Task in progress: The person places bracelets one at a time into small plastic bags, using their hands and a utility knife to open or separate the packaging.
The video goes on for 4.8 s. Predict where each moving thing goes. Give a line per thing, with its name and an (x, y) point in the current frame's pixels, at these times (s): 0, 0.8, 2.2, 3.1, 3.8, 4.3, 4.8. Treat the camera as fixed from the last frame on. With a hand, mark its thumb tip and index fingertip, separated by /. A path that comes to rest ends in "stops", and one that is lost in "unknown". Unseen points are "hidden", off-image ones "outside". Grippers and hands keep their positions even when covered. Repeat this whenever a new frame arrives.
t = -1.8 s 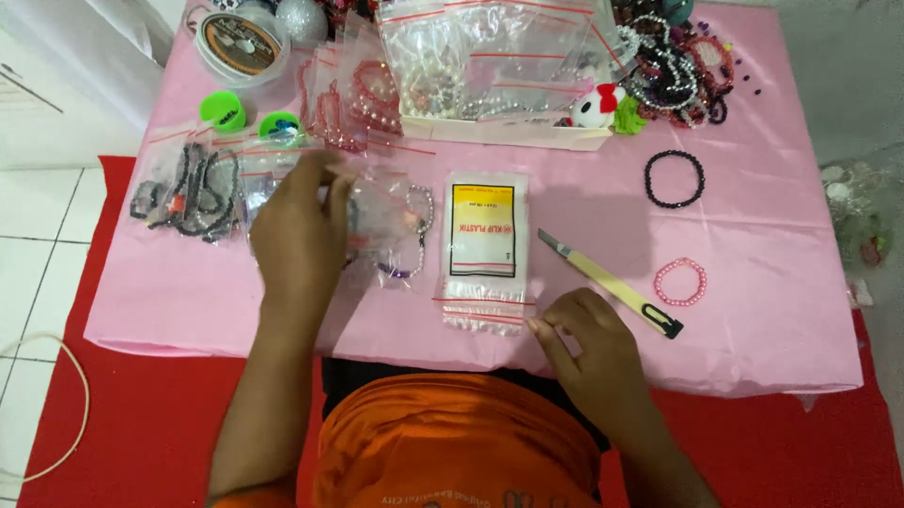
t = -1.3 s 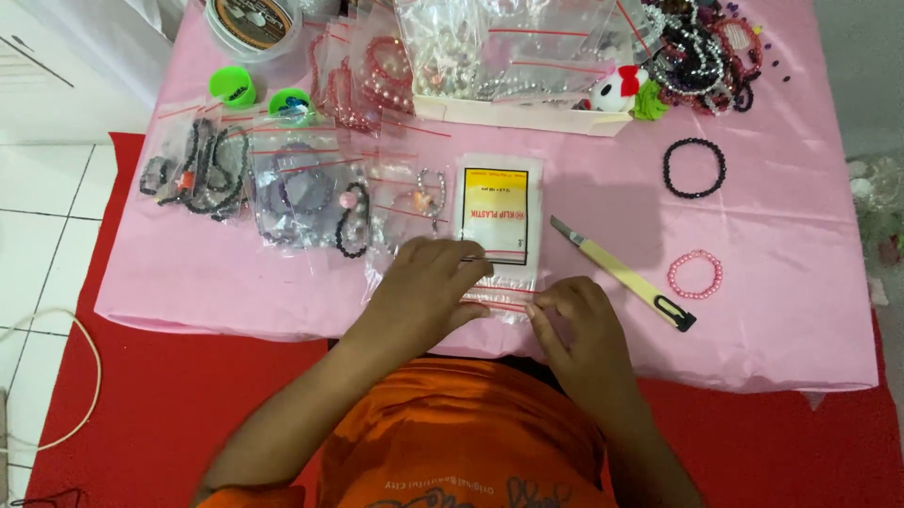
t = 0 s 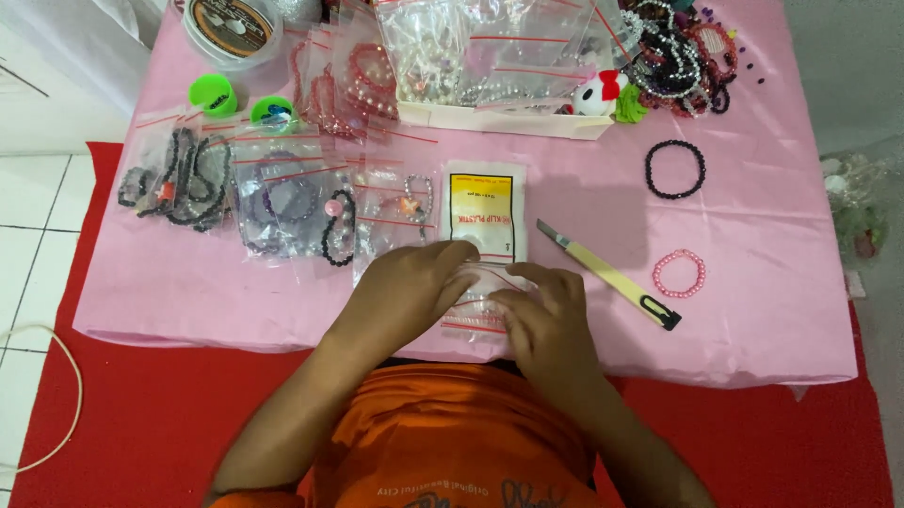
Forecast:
pink bead bracelet: (678, 272) (678, 272) (678, 272) (678, 272) (678, 262) (684, 237) (591, 256)
small clear zip bag: (477, 310) (484, 310) (485, 289) (495, 312) (505, 272) (501, 276) (517, 291)
left hand: (471, 276)/(474, 257) (457, 292)/(468, 272) (496, 295)/(483, 313) (501, 327)/(478, 325) (511, 304)/(493, 286) (490, 277)/(509, 263) (521, 298)/(511, 295)
right hand: (505, 307)/(493, 299) (518, 314)/(510, 308) (498, 325)/(515, 308) (541, 338)/(534, 357) (648, 267)/(672, 273) (681, 236)/(688, 241) (648, 247)/(592, 251)

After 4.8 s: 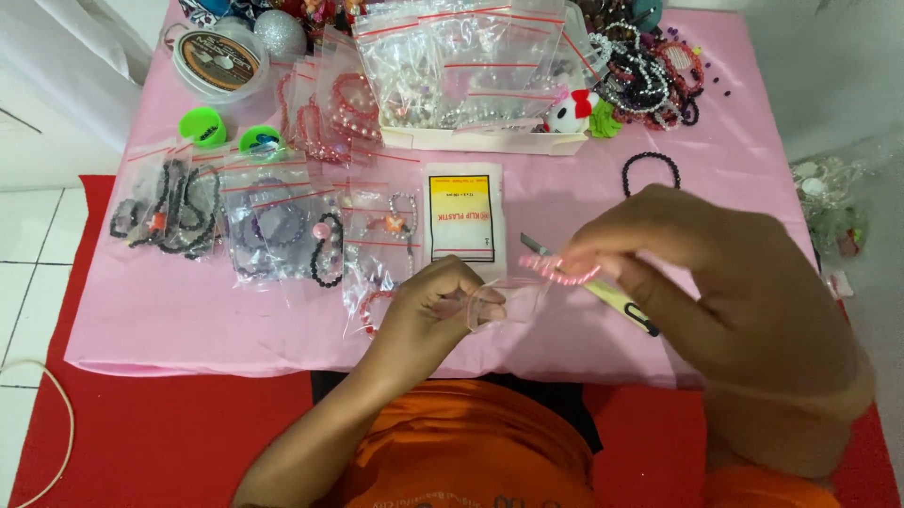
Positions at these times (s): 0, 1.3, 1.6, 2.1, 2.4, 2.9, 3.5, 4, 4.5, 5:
pink bead bracelet: (559, 268) (481, 323) (479, 311) (474, 332) (471, 344) (436, 332) (334, 230) stops
small clear zip bag: (501, 305) (485, 309) (486, 298) (479, 321) (471, 344) (440, 331) (333, 214) stops
small clear zip bag: hidden hidden hidden hidden hidden hidden hidden (465, 297) (471, 307) (527, 278)
left hand: (502, 310)/(492, 308) (467, 296)/(474, 276) (455, 290)/(460, 281) (476, 328)/(479, 320) (448, 346)/(453, 336) (363, 328)/(411, 330) (289, 180)/(233, 142) (443, 279)/(442, 274) (445, 264)/(440, 269) (481, 306)/(472, 235)
right hand: (606, 257)/(560, 263) (518, 300)/(516, 306) (525, 296)/(524, 304) (490, 328)/(494, 322) (491, 352)/(493, 351) (488, 360)/(547, 369) (485, 303)/(493, 291) (481, 302)/(495, 298) (506, 329)/(516, 345) (539, 307)/(532, 286)

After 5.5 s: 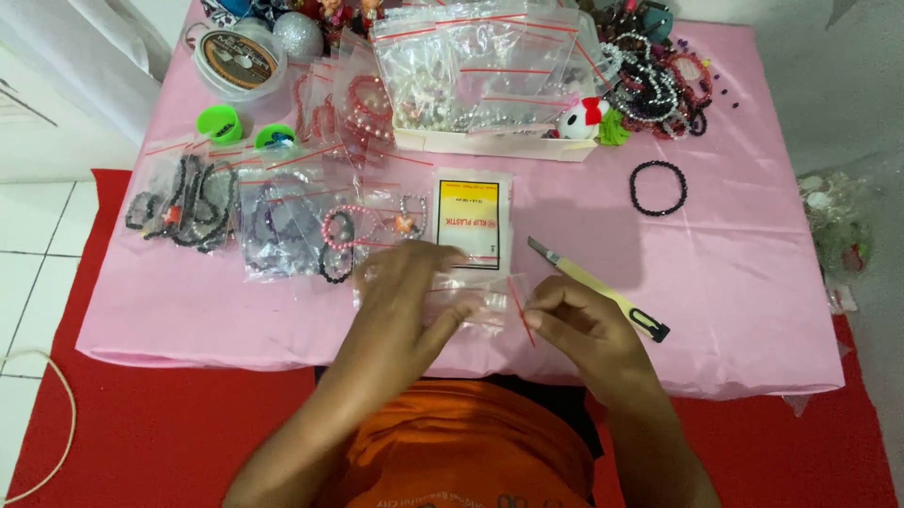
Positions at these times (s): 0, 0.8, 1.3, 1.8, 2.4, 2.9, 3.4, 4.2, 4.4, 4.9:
black bead bracelet: (657, 188) (657, 188) (659, 186) (632, 203) (535, 329) (549, 290) (527, 291) (480, 299) (483, 306) (520, 303)
small clear zip bag: (487, 305) (480, 335) (479, 329) (495, 315) (499, 345) (515, 324) (494, 316) (475, 310) (480, 312) (512, 291)
left hand: (472, 313)/(463, 267) (497, 408)/(470, 304) (497, 320)/(496, 330) (513, 320)/(489, 320) (517, 357)/(483, 343) (508, 315)/(486, 334) (497, 303)/(513, 309) (484, 282)/(500, 287) (487, 281)/(497, 285) (471, 273)/(473, 263)
right hand: (530, 318)/(537, 322) (523, 340)/(520, 344) (625, 206)/(660, 198) (685, 185)/(678, 184) (602, 311)/(558, 292) (599, 267)/(566, 260) (563, 269)/(550, 278) (531, 265)/(512, 253) (510, 301)/(487, 281) (534, 270)/(544, 285)

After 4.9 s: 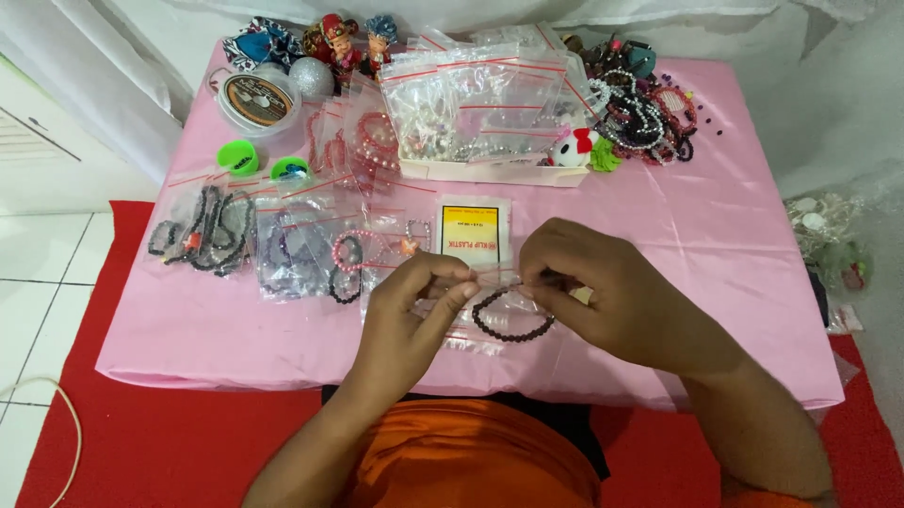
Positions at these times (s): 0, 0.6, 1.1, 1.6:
black bead bracelet: (513, 313) (514, 304) (494, 311) (476, 316)
small clear zip bag: (506, 303) (506, 304) (485, 307) (477, 316)
left hand: (469, 287)/(470, 279) (480, 300)/(481, 293) (475, 303)/(477, 302) (441, 291)/(444, 290)
right hand: (525, 283)/(534, 296) (526, 332)/(524, 287) (497, 308)/(501, 315) (524, 327)/(542, 342)

